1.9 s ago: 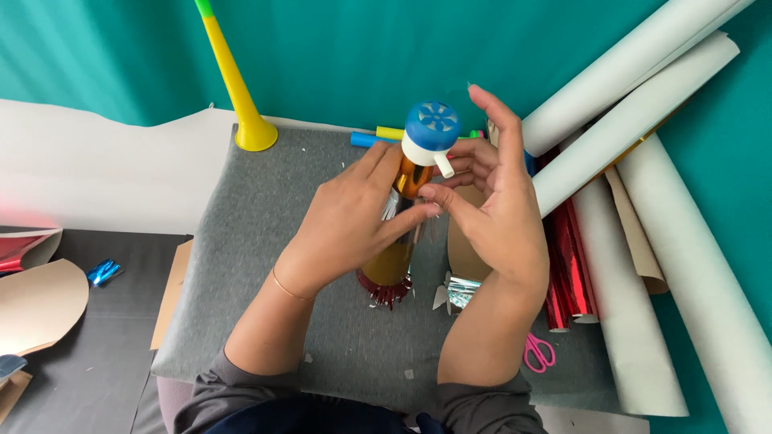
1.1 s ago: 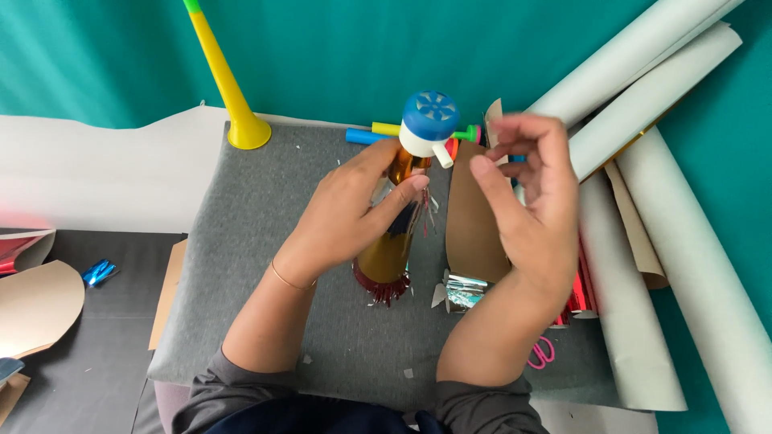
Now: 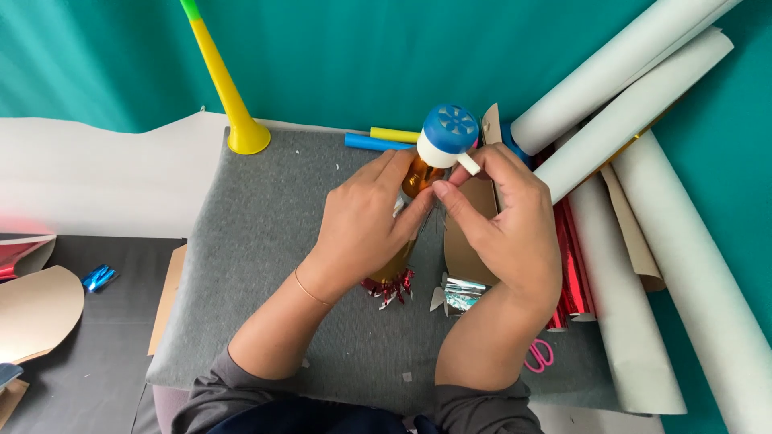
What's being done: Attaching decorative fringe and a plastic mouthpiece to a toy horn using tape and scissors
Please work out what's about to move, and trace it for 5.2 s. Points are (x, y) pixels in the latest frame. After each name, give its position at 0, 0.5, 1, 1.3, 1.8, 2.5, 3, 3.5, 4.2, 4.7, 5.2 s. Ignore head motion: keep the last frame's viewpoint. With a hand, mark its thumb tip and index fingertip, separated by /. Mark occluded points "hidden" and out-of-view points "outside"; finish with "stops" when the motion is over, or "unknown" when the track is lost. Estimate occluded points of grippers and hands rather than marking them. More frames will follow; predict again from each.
gold foil toy horn with blue and white mouthpiece: (413, 203) (411, 203) (411, 202) (412, 203) (409, 205) (396, 195) (378, 179) (377, 178) (351, 174) (343, 179) (334, 161)
silver foil fringe strip: (417, 212) (417, 212) (417, 209) (420, 208) (416, 211) (408, 207) (382, 203) (378, 206) (361, 192) (349, 207) (344, 197)
left hand: (434, 191)/(418, 155) (434, 192)/(418, 156) (435, 192)/(420, 164) (433, 193)/(419, 164) (434, 196)/(416, 172) (415, 177)/(395, 169) (389, 164)/(389, 127) (385, 160)/(387, 129) (345, 123)/(354, 110) (351, 141)/(352, 128) (350, 135)/(343, 119)
right hand: (439, 181)/(452, 178) (440, 176)/(453, 177) (437, 179)/(453, 169) (438, 177)/(453, 166) (434, 173)/(452, 145) (427, 174)/(444, 129) (385, 184)/(398, 144) (380, 189)/(404, 189) (376, 188)/(392, 189) (373, 199)/(382, 197) (368, 203)/(373, 201)

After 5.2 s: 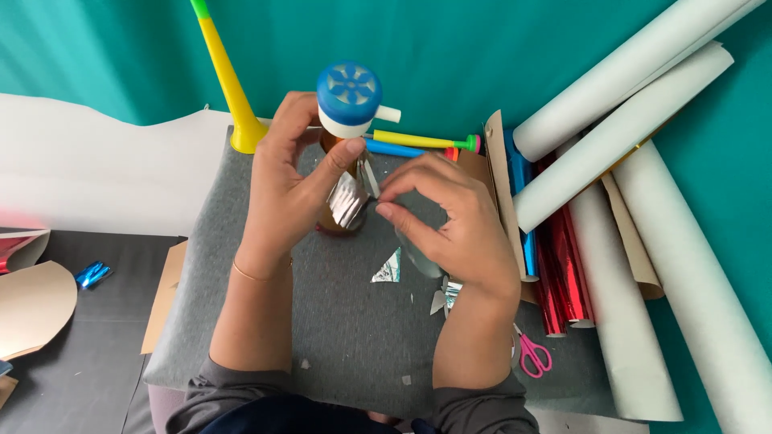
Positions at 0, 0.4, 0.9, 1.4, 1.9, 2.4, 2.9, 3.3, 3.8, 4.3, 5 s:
gold foil toy horn with blue and white mouthpiece: (344, 163) (346, 166) (347, 169) (342, 168) (339, 160) (330, 152) (321, 140) (320, 130) (326, 143) (340, 164) (355, 227)
silver foil fringe strip: (352, 199) (356, 211) (352, 203) (359, 206) (368, 206) (348, 200) (324, 197) (346, 193) (350, 181) (380, 177) (379, 212)
left hand: (360, 138)/(354, 122) (341, 132)/(347, 100) (341, 134)/(348, 96) (340, 134)/(349, 102) (353, 134)/(346, 118) (348, 131)/(324, 112) (319, 106)/(279, 78) (292, 99)/(268, 59) (327, 115)/(308, 86) (354, 140)/(351, 113) (323, 182)/(362, 177)
right hand: (376, 205)/(381, 203) (381, 209)/(370, 195) (378, 209)/(369, 210) (385, 200)/(388, 202) (388, 191)/(371, 182) (374, 201)/(380, 207) (324, 211)/(332, 220) (363, 189)/(369, 197) (387, 178)/(391, 181) (415, 158)/(410, 161) (402, 178)/(396, 180)

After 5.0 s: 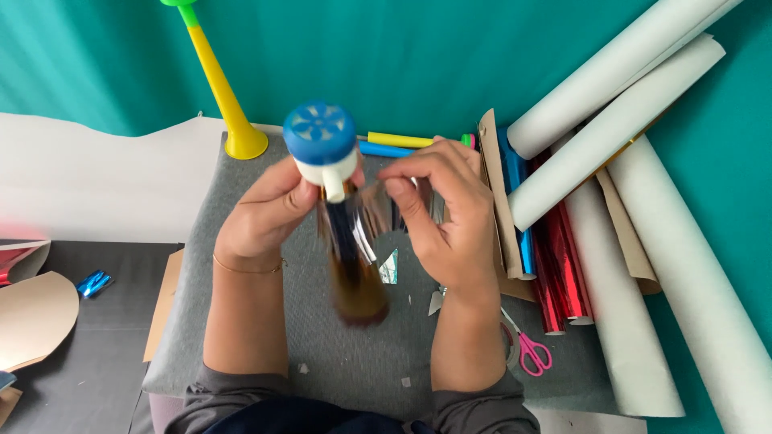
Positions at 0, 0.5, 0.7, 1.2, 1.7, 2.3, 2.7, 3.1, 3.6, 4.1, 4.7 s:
gold foil toy horn with blue and white mouthpiece: (345, 229) (366, 236) (371, 232) (379, 213) (349, 212) (340, 254) (354, 247) (353, 200) (357, 204) (372, 250) (383, 211)
silver foil fringe strip: (368, 213) (378, 236) (376, 226) (376, 185) (363, 206) (347, 261) (362, 256) (365, 198) (370, 211) (374, 254) (384, 215)
left hand: (310, 185)/(351, 179) (332, 193)/(394, 166) (334, 194)/(394, 123) (359, 140)/(374, 121) (347, 166)/(350, 138) (327, 225)/(361, 219) (351, 212)/(395, 193) (377, 160)/(372, 131) (367, 177)/(369, 166) (355, 224)/(388, 198) (394, 185)/(385, 144)
right hand: (389, 179)/(384, 181) (390, 184)/(381, 196) (386, 174)/(381, 181) (411, 146)/(400, 142) (373, 177)/(373, 179) (365, 228)/(372, 200) (369, 220)/(356, 211) (373, 165)/(377, 158) (380, 186)/(378, 171) (383, 233)/(389, 196) (389, 186)/(412, 182)

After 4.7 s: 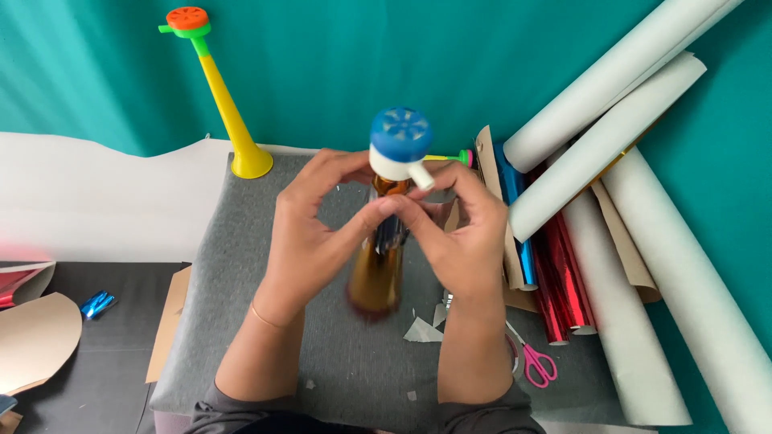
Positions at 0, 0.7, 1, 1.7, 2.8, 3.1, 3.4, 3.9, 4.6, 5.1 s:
gold foil toy horn with blue and white mouthpiece: (385, 225) (365, 261) (376, 264) (367, 246) (370, 220) (369, 208) (368, 211) (377, 247) (386, 217) (373, 232)
silver foil fringe strip: (386, 229) (371, 258) (379, 261) (374, 236) (369, 227) (369, 216) (372, 216) (379, 258) (383, 215) (377, 225)
left hand: (394, 201)/(385, 163) (374, 223)/(388, 205) (373, 233)/(391, 219) (370, 185)/(387, 170) (371, 192)/(378, 159) (368, 179)/(370, 152) (370, 183)/(376, 157) (373, 227)/(397, 208) (402, 214)/(397, 171) (394, 240)/(393, 158)
right hand: (389, 201)/(412, 198) (391, 230)/(397, 224) (393, 232)/(417, 214) (387, 215)/(415, 167) (384, 202)/(391, 195) (383, 199)/(390, 196) (387, 195)/(394, 189) (392, 240)/(408, 190) (398, 194)/(419, 151) (401, 211)/(412, 171)

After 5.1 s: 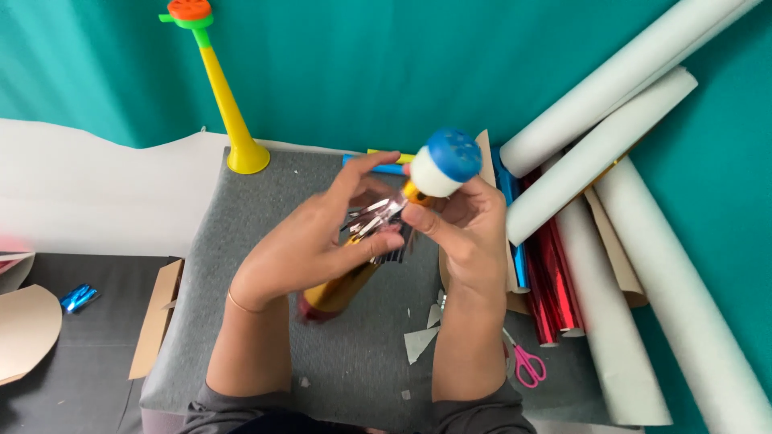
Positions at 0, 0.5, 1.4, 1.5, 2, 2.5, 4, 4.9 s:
gold foil toy horn with blue and white mouthpiece: (380, 231) (409, 226) (326, 290) (322, 314) (348, 330) (411, 377) (401, 345) (418, 395)
silver foil fringe strip: (384, 224) (460, 217) (393, 291) (386, 306) (400, 314) (436, 365) (387, 401) (411, 427)
left hand: (402, 240)/(402, 159) (195, 396)/(170, 368) (338, 319)/(340, 282) (331, 324)/(336, 284) (361, 355)/(352, 305) outside/(391, 361) (411, 400)/(400, 358) outside/(422, 418)
right hand: (407, 211)/(419, 172) (513, 221)/(535, 180) (422, 290)/(424, 285) (412, 302)/(415, 298) (418, 338)/(441, 274) (451, 380)/(456, 296) (406, 433)/(401, 431) outside

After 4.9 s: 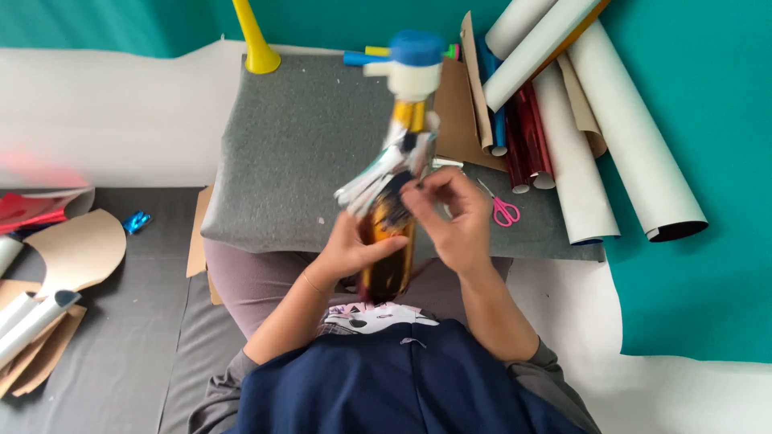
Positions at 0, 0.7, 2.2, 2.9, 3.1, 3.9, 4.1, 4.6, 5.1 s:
gold foil toy horn with blue and white mouthpiece: (398, 181) (408, 198) (357, 165) (368, 177) (369, 173) (376, 167) (377, 166) (377, 180) (370, 172)
silver foil fringe strip: (386, 175) (400, 185) (359, 200) (380, 190) (377, 190) (373, 185) (373, 183) (372, 175) (381, 158)
left hand: (409, 238)/(402, 200) (413, 248)/(425, 206) (398, 215)/(354, 164) (393, 229)/(378, 180) (395, 231)/(381, 172) (360, 197)/(380, 173) (359, 187)/(378, 172) (349, 185)/(353, 184) (361, 221)/(379, 173)
right hand: (405, 192)/(420, 196) (410, 200)/(427, 199) (405, 232)/(400, 227) (418, 188)/(419, 191) (412, 192)/(407, 190) (402, 186)/(398, 177) (401, 188)/(388, 168) (391, 183)/(387, 166) (382, 167)/(390, 171)

